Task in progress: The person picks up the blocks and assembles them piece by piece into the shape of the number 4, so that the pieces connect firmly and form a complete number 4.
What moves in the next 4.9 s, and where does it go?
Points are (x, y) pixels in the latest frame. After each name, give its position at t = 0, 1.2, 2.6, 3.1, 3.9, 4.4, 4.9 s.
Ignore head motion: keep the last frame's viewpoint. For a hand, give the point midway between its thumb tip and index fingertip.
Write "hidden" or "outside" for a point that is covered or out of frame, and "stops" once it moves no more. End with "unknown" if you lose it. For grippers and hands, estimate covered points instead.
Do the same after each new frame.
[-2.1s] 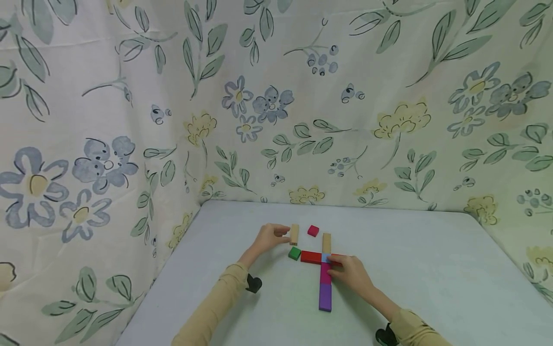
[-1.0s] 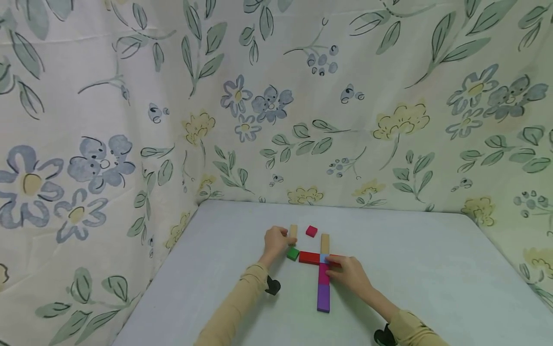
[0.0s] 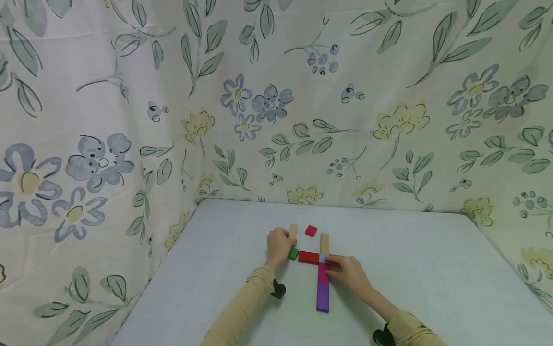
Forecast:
long natural wood block: (293, 233) (303, 237) stops

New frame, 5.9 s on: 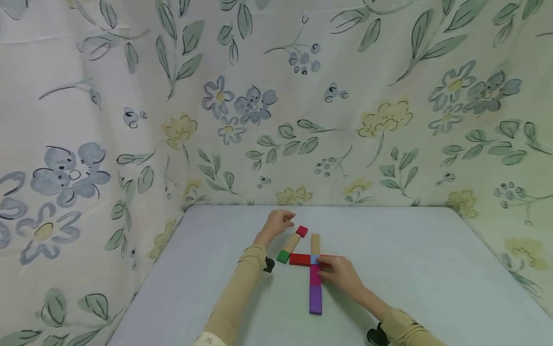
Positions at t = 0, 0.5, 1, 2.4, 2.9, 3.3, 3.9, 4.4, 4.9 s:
small magenta square block: (302, 231) (302, 230) (303, 231) (292, 216) (291, 216) (296, 220) (297, 224) (300, 227) (300, 230)

